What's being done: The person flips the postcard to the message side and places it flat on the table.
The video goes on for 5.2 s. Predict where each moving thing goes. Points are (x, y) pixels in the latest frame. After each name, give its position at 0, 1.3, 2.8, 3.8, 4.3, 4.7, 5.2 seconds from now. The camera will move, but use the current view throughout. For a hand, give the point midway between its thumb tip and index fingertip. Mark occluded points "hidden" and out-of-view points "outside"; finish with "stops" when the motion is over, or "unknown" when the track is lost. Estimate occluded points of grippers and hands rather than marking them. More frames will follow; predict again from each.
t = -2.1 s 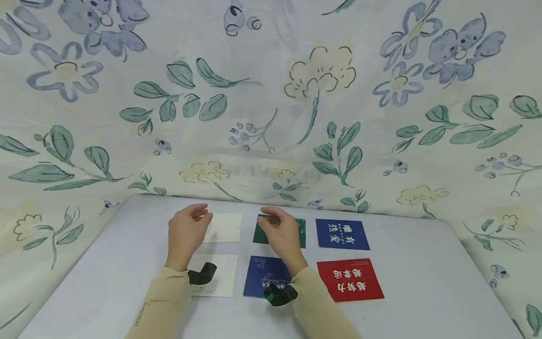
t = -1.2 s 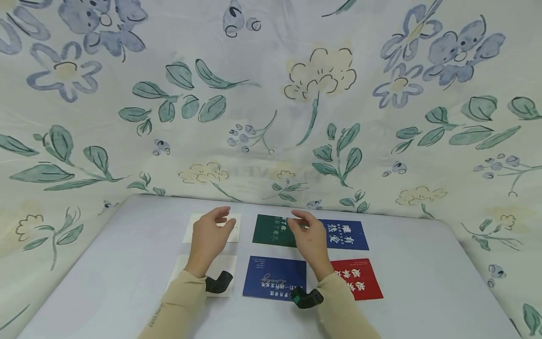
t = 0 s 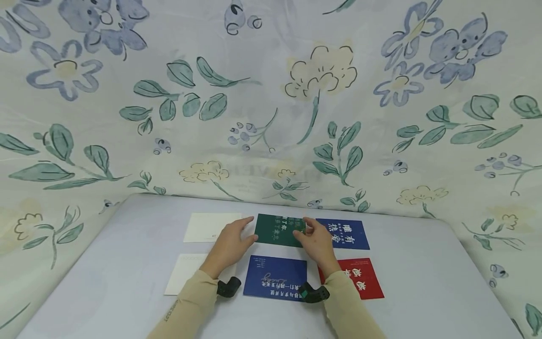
green postcard with white back: (280, 231) (280, 230) (278, 223) (277, 219) stops
left hand: (242, 225) (250, 226) (241, 221) (240, 218) stops

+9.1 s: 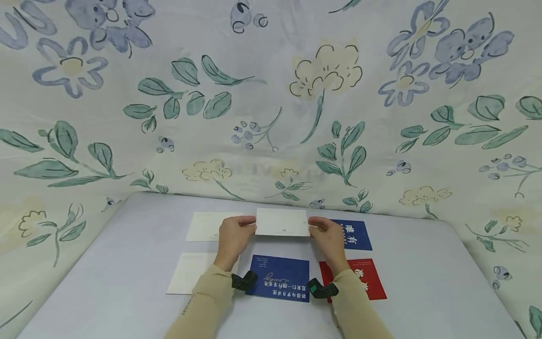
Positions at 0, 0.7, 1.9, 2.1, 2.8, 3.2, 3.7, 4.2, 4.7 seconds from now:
right hand: (295, 222) (294, 223) (291, 227) (291, 228) (289, 229) (289, 229) (289, 228) (285, 227) (281, 232)

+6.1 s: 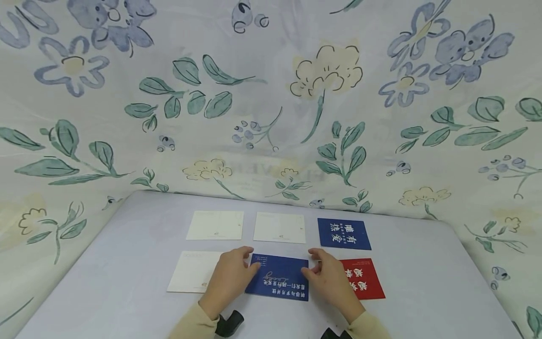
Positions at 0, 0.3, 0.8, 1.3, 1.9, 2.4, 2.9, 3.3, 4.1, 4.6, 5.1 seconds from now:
blue postcard with gold script and white back: (277, 277) (277, 277) (280, 275) (278, 273) (277, 270) (276, 267) (276, 265) (277, 262) (278, 258) stops
left hand: (244, 256) (245, 257) (246, 260) (245, 258) (241, 256) (237, 254) (236, 251) stops

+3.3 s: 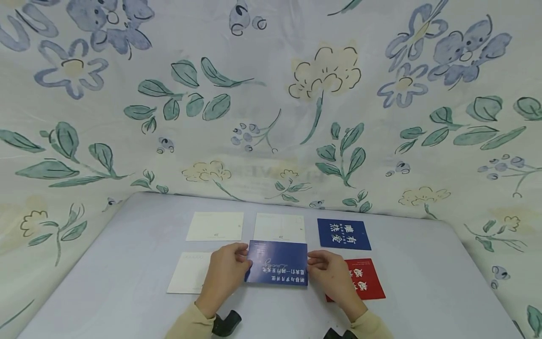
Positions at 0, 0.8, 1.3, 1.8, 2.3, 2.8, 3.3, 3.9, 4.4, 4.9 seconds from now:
blue postcard with gold script and white back: (277, 263) (278, 259) (279, 257) (279, 255) (278, 253) (279, 250) stops
right hand: (294, 259) (295, 258) (295, 258) (296, 257) (295, 255) (295, 253) (297, 251) stops

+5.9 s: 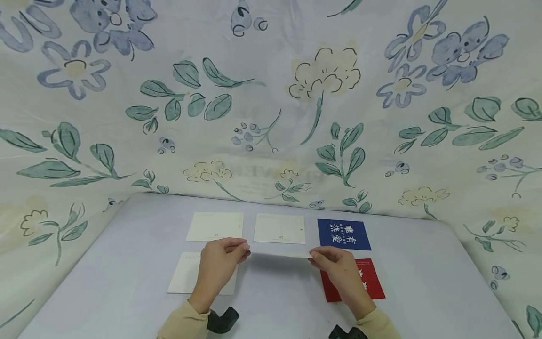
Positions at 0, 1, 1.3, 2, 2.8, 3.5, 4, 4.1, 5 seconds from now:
blue postcard with gold script and white back: (280, 250) (280, 256) (279, 257) (280, 259) (280, 264) (278, 268) (277, 270) stops
left hand: (235, 243) (236, 244) (236, 245) (236, 248) (238, 253) (237, 258) (237, 261) stops
right hand: (298, 250) (297, 253) (297, 253) (297, 254) (296, 257) (293, 261) (292, 264) stops

